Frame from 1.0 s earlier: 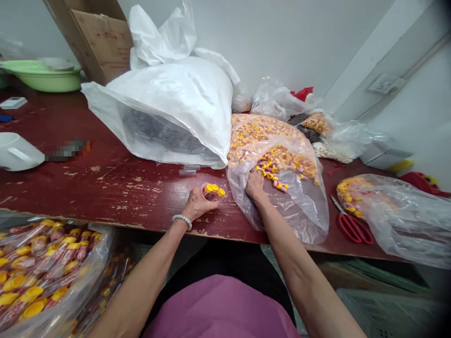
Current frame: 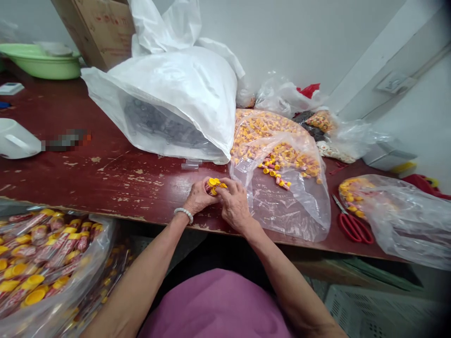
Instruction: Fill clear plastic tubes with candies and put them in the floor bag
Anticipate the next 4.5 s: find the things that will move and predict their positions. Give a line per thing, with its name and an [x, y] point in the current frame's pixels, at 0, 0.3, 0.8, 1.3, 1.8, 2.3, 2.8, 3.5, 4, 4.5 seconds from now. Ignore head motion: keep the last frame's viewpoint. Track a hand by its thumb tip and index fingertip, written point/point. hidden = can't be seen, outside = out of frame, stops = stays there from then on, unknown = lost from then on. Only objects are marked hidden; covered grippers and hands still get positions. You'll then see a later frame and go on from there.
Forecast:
bunch of clear tubes with yellow-capped candies: [213, 187] [212, 186] [208, 192] [204, 197] [184, 216] outside hidden hidden hidden hidden
small bunch of clear plastic tubes: [191, 165] [191, 165] [191, 165] [191, 165] [191, 165] [191, 165] [191, 165] [193, 164] [185, 173] [185, 181]
large clear bag of filled tubes: [48, 263] [48, 263] [48, 263] [48, 263] [48, 263] [48, 263] [8, 288] outside stops
left hand: [222, 196]/[216, 188] [220, 196]/[214, 187] [218, 202]/[215, 195] [215, 209]/[212, 203] [198, 220]/[195, 213] outside outside [187, 171]/[193, 167] [178, 180]/[179, 169] [180, 189]/[192, 178]
right hand: [226, 196]/[216, 189] [224, 202]/[220, 179] [208, 210]/[211, 182] [201, 215]/[202, 188] [185, 234]/[176, 204] [201, 220]/[198, 205] [203, 214]/[199, 205] [200, 170]/[194, 158] [199, 173]/[193, 165] [187, 183]/[185, 174]

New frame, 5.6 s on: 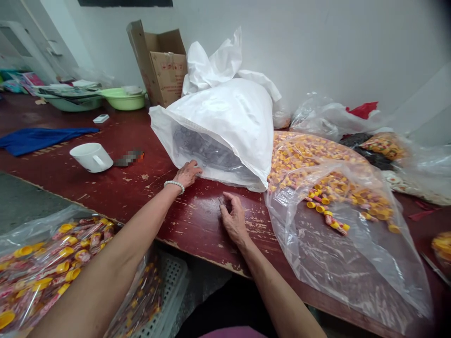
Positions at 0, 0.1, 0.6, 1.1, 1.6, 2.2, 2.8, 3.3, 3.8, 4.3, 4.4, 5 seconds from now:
small bunch of clear plastic tubes: [225, 202] [226, 202] [227, 209] [236, 214] [250, 225] [260, 235] [259, 234] [260, 233] [257, 233] [261, 232] stops
yellow-capped pink candy: hidden hidden hidden [339, 224] [326, 228] [287, 237] [264, 232] [267, 233] hidden hidden hidden hidden
yellow-capped pink candy: hidden hidden hidden hidden hidden hidden hidden [318, 211] [265, 228] hidden hidden hidden
left hand: [195, 176]/[202, 175] [199, 180]/[204, 177] [231, 218]/[230, 196] [251, 225]/[241, 215] [265, 236]/[257, 225] [269, 248]/[264, 239] [267, 244]/[263, 238] [268, 245]/[262, 239] [272, 246]/[267, 235] [267, 245]/[264, 238] [267, 245]/[264, 238] [267, 244]/[265, 235]
right hand: [223, 207]/[223, 195] [225, 204]/[225, 194] [226, 210]/[231, 200] [342, 227]/[332, 217] [327, 226]/[321, 218] [280, 237]/[280, 225] [295, 244]/[280, 230] [305, 211]/[302, 206] [270, 234]/[265, 228] [319, 213]/[315, 211] [319, 214]/[315, 212] [280, 233]/[270, 222]

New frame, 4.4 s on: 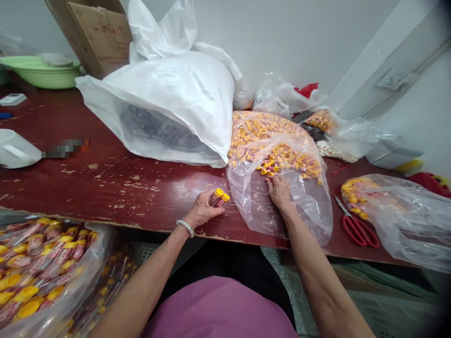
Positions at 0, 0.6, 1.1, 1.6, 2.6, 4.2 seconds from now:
small bunch of clear plastic tubes: [218, 198] [216, 199] [209, 194] [114, 212] hidden hidden
large clear bag of filled tubes: [48, 274] [48, 274] [48, 274] [48, 274] outside outside
left hand: [224, 208]/[221, 203] [224, 208]/[223, 201] [222, 207]/[220, 201] [132, 224]/[128, 216] unknown
right hand: [268, 179]/[266, 178] [228, 194]/[219, 186] [214, 211]/[217, 183] [163, 241]/[161, 209] [76, 250]/[89, 255] [83, 278]/[101, 275]

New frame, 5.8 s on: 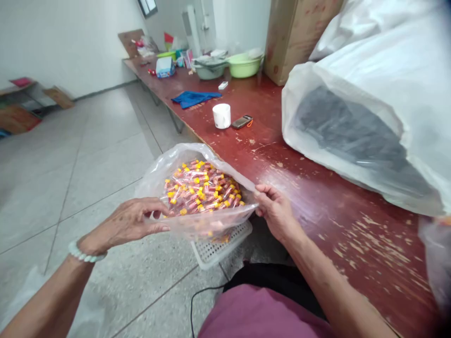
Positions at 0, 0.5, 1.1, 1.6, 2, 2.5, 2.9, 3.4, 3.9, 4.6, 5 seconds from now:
large clear bag of filled tubes: [199, 194] [236, 195] stops
bunch of clear plastic tubes: hidden hidden hidden hidden [330, 168] [315, 177] [314, 183] [326, 189] [356, 207] [351, 214] [349, 206]
clear plastic tube: hidden hidden hidden hidden [369, 188] [369, 188] [369, 188] [360, 190] hidden hidden hidden
clear plastic tube: hidden hidden hidden hidden hidden [435, 230] [435, 230] [435, 230] [435, 230] [435, 230] [413, 214]
left hand: [166, 224]/[170, 217] [310, 169]/[311, 168] [362, 142]/[348, 140] [350, 152]/[366, 139] [322, 180]/[342, 170] [309, 178]/[319, 173] [315, 182]/[314, 180] [322, 191]/[329, 188] [365, 212]/[370, 199] [370, 219]/[376, 209] [369, 216]/[369, 197]
right hand: [255, 194]/[258, 190] [350, 204]/[342, 202] [351, 205]/[347, 202] [358, 202]/[352, 203] [375, 211]/[382, 197] [396, 214]/[395, 195] [378, 214]/[373, 202] [359, 196]/[354, 190] [353, 209]/[349, 194] [385, 219]/[396, 202] [412, 220]/[418, 212]

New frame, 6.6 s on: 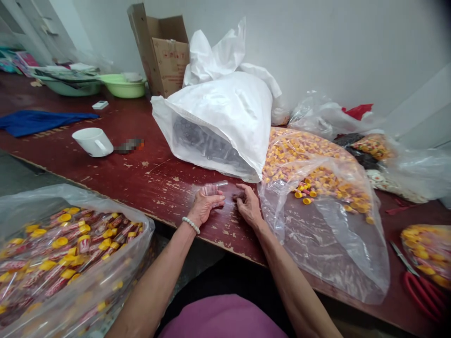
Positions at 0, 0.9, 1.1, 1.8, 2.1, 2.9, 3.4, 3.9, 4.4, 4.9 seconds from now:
bunch of clear plastic tubes: [212, 193] [204, 188] [212, 191] [227, 196] [230, 200] [235, 206] stops
clear plastic tube: [238, 196] [219, 189] [229, 188] hidden hidden hidden hidden hidden hidden hidden
yellow-capped pink candy: hidden hidden hidden hidden hidden hidden hidden [252, 205] [243, 201] [244, 201]
left hand: [225, 196]/[219, 189] [212, 192]/[208, 180] [221, 196]/[218, 185] [235, 207]/[228, 192] [239, 211]/[232, 196] [239, 216]/[237, 201] stops
right hand: [239, 197]/[236, 184] [222, 190]/[217, 184] [223, 192]/[222, 183] [247, 187]/[235, 183] [249, 187]/[234, 181] [255, 201]/[255, 187] [310, 199]/[309, 197] [256, 200]/[251, 195] [254, 213]/[241, 203] [304, 195]/[303, 194]

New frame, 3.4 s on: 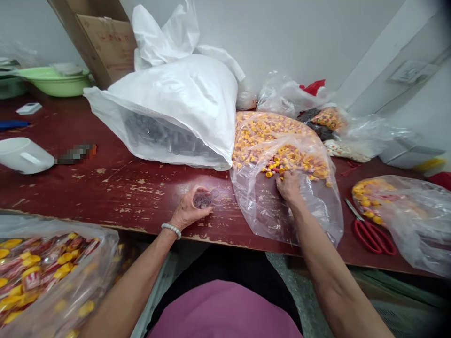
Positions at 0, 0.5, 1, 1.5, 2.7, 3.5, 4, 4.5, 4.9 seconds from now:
yellow-capped pink candy: hidden hidden hidden hidden hidden hidden hidden [270, 164] [207, 189]
right hand: [278, 177]/[277, 175] [221, 189]/[218, 184] [224, 201]/[210, 194] [272, 174]/[271, 174] [265, 172]/[262, 166] [213, 195]/[207, 192] [240, 188]/[230, 182] [268, 162]/[265, 163] [211, 189]/[211, 184]

